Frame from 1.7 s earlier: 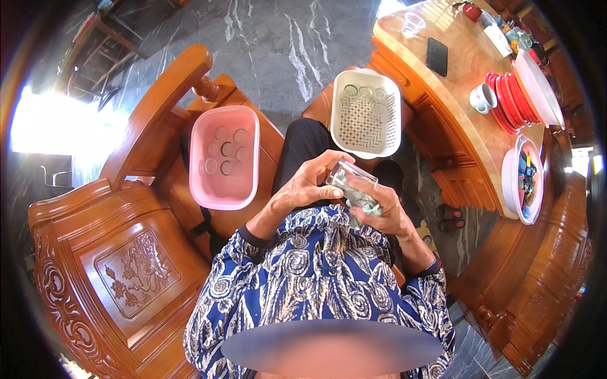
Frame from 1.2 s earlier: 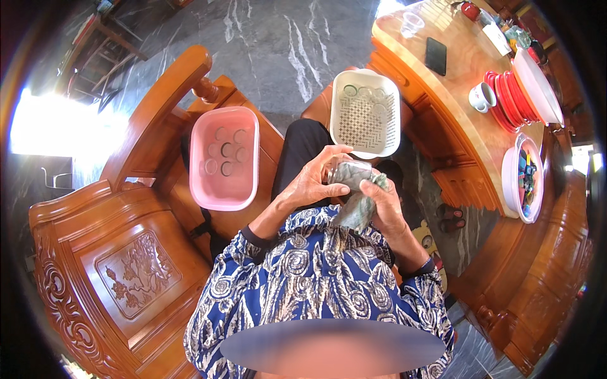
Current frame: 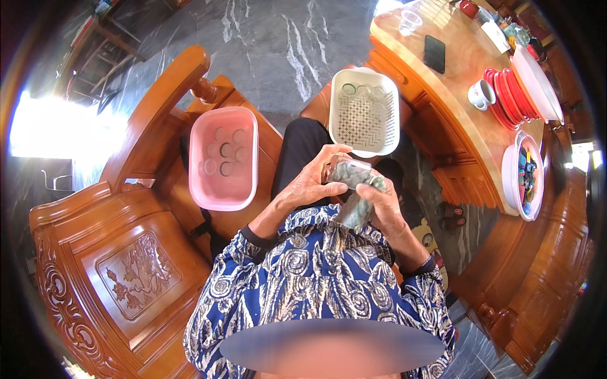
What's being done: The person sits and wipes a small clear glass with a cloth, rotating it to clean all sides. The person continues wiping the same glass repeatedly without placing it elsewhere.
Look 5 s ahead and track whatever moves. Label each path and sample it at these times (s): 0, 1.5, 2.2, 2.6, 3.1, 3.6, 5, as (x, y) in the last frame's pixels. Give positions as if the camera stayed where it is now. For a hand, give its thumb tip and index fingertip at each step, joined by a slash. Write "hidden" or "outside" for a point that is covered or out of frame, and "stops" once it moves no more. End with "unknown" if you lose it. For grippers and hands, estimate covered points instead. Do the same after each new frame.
small clear glass: (350, 173) (330, 164) (321, 160) (323, 163) (320, 171) (328, 168) (344, 186)
green and white cloth: (358, 194) (376, 165) (385, 168) (385, 163) (347, 164) (359, 173) (349, 187)
left hand: (349, 185)/(351, 147) (313, 143)/(325, 165) (301, 141)/(313, 161) (303, 143)/(315, 164) (314, 149)/(324, 171) (316, 148)/(326, 168) (339, 164)/(343, 183)
right hand: (359, 185)/(352, 169) (407, 164)/(385, 146) (397, 173)/(398, 154) (412, 155)/(396, 136) (351, 186)/(364, 154) (360, 190)/(364, 166) (357, 180)/(356, 165)

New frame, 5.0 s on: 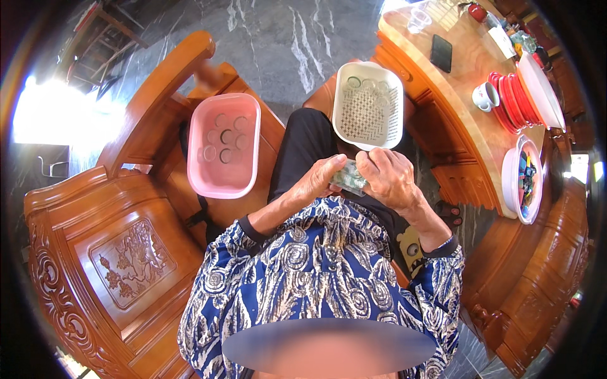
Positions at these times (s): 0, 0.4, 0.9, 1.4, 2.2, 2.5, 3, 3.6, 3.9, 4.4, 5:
small clear glass: (347, 177) (351, 166) (354, 172) (351, 175) (347, 178) (344, 186) (347, 184) (337, 179) (337, 186) (341, 174) (347, 174)
green and white cloth: (353, 178) (358, 175) (359, 174) (357, 177) (350, 181) (347, 187) (352, 196) (340, 181) (338, 188) (344, 175) (347, 179)
left hand: (343, 155)/(346, 175) (356, 175)/(342, 155) (341, 161)/(342, 157) (347, 164)/(341, 162) (335, 161)/(334, 167) (336, 165)/(333, 174) (351, 185)/(340, 166) (333, 159)/(328, 172) (335, 160)/(336, 181) (337, 159)/(327, 163) (345, 171)/(333, 156)
right hand: (361, 172)/(361, 156) (352, 166)/(352, 168) (360, 177)/(364, 162) (354, 172)/(363, 159) (351, 179)/(357, 167) (354, 181)/(355, 171) (330, 197)/(332, 196) (343, 178)/(344, 165) (348, 182)/(344, 172) (338, 173)/(348, 167) (345, 176)/(349, 172)

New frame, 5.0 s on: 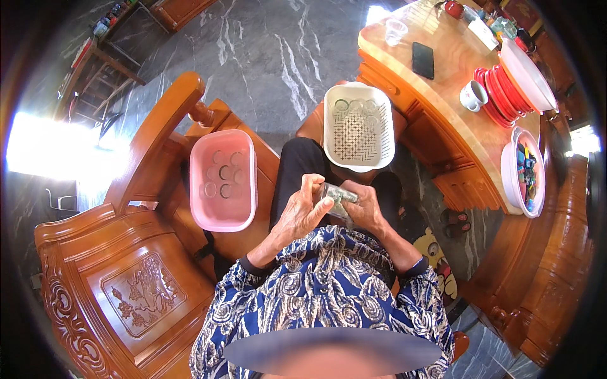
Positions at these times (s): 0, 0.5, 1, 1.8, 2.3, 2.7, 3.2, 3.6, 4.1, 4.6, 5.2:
small clear glass: (337, 201) (331, 208) (334, 205) (330, 212) (332, 207) (336, 209) (328, 213) (331, 209) (335, 204) (330, 212) (337, 215)
green and white cloth: (340, 205) (333, 209) (337, 209) (333, 213) (337, 210) (345, 218) (331, 214) (336, 211) (339, 211) (332, 214) (347, 224)
left hand: (333, 199)/(322, 184) (324, 191)/(322, 198) (336, 201)/(325, 193) (324, 190)/(326, 203) (333, 201)/(323, 199) (341, 212)/(329, 195) (323, 193)/(327, 210) (331, 203)/(321, 198) (334, 199)/(323, 187) (326, 190)/(327, 207) (338, 213)/(330, 202)
right hand: (337, 201)/(341, 197) (341, 201)/(337, 191) (329, 205)/(328, 201) (340, 208)/(338, 197) (330, 210)/(333, 203) (334, 207)/(330, 215) (340, 212)/(337, 201) (325, 211)/(331, 205) (333, 205)/(338, 202) (341, 209)/(338, 198) (335, 209)/(328, 220)

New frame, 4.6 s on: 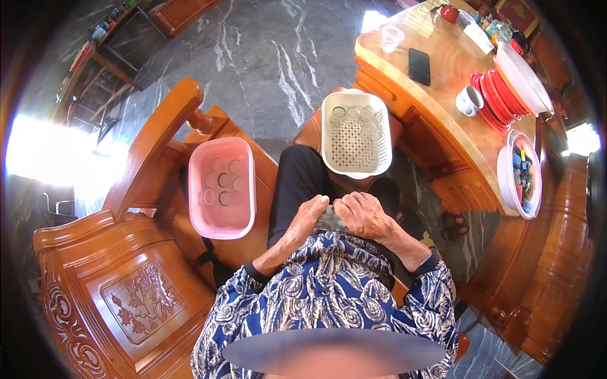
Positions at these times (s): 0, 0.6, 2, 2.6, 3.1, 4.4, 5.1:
green and white cloth: (332, 220) (347, 229) (347, 227) (333, 221) (343, 224) (341, 222) (335, 218)
left hand: (325, 196)/(327, 213) (338, 219)/(330, 208) (344, 224)/(333, 204) (327, 195)/(331, 215) (341, 215)/(328, 207) (340, 213)/(328, 205) (328, 195)/(328, 209)
right hand: (340, 215)/(337, 204) (334, 215)/(327, 226) (328, 230)/(330, 231) (344, 217)/(341, 209) (330, 216)/(331, 215) (333, 216)/(334, 212) (344, 213)/(340, 203)

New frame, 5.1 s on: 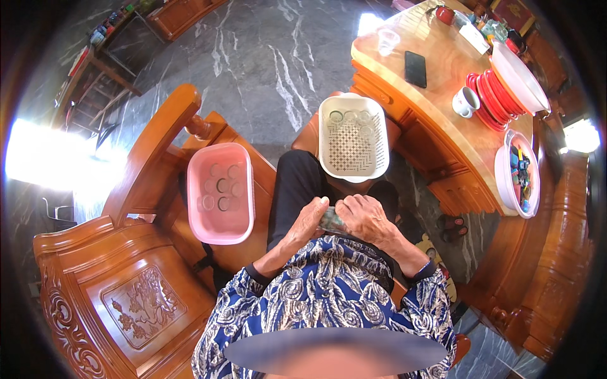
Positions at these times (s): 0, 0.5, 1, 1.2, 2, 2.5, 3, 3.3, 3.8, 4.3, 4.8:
green and white cloth: (334, 222) (338, 223) (343, 228) (337, 222) (349, 226) (337, 221) (337, 216) (345, 225) (340, 221) (336, 215) (348, 226)
left hand: (326, 199)/(327, 213) (330, 208)/(324, 204) (336, 214)/(328, 205) (327, 201)/(322, 210) (339, 215)/(329, 201) (327, 202)/(324, 208) (328, 202)/(323, 203) (337, 217)/(327, 202) (329, 200)/(327, 198) (327, 201)/(323, 200) (340, 220)/(329, 200)
right hand: (342, 217)/(338, 207) (331, 216)/(334, 214) (333, 224)/(334, 220) (340, 220)/(340, 208) (328, 218)/(326, 223) (340, 216)/(341, 208) (338, 211)/(339, 202) (329, 217)/(326, 220) (338, 213)/(341, 204) (337, 208)/(339, 200) (331, 218)/(325, 222)

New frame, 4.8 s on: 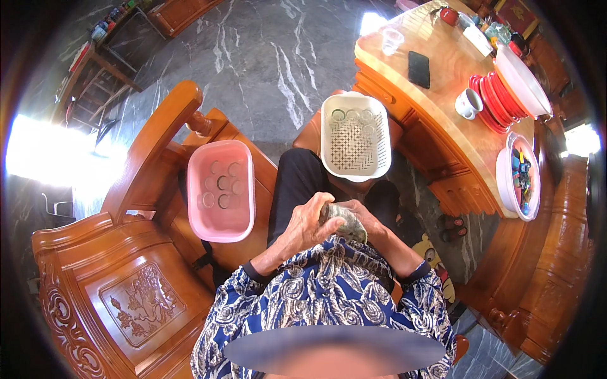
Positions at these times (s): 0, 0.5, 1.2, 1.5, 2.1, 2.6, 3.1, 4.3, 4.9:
small clear glass: (338, 217) (332, 219) (340, 219) (340, 215) (335, 212) (339, 215) (335, 216) (329, 207) (326, 188)
green and white cloth: (349, 225) (335, 221) (352, 227) (345, 219) (338, 215) (350, 224) (337, 218) (369, 216) (334, 204)
left hand: (341, 219)/(330, 199) (328, 194)/(330, 210) (344, 220)/(334, 204) (332, 199)/(327, 202) (331, 201)/(325, 201) (342, 215)/(331, 199) (329, 196)/(330, 208) (330, 217)/(329, 197) (321, 188)/(329, 184)
right hand: (332, 217)/(326, 220) (342, 215)/(340, 205) (332, 224)/(329, 229) (343, 213)/(350, 212) (340, 208)/(339, 199) (335, 219)/(333, 219) (343, 213)/(345, 202) (355, 215)/(351, 218) (329, 200)/(346, 176)

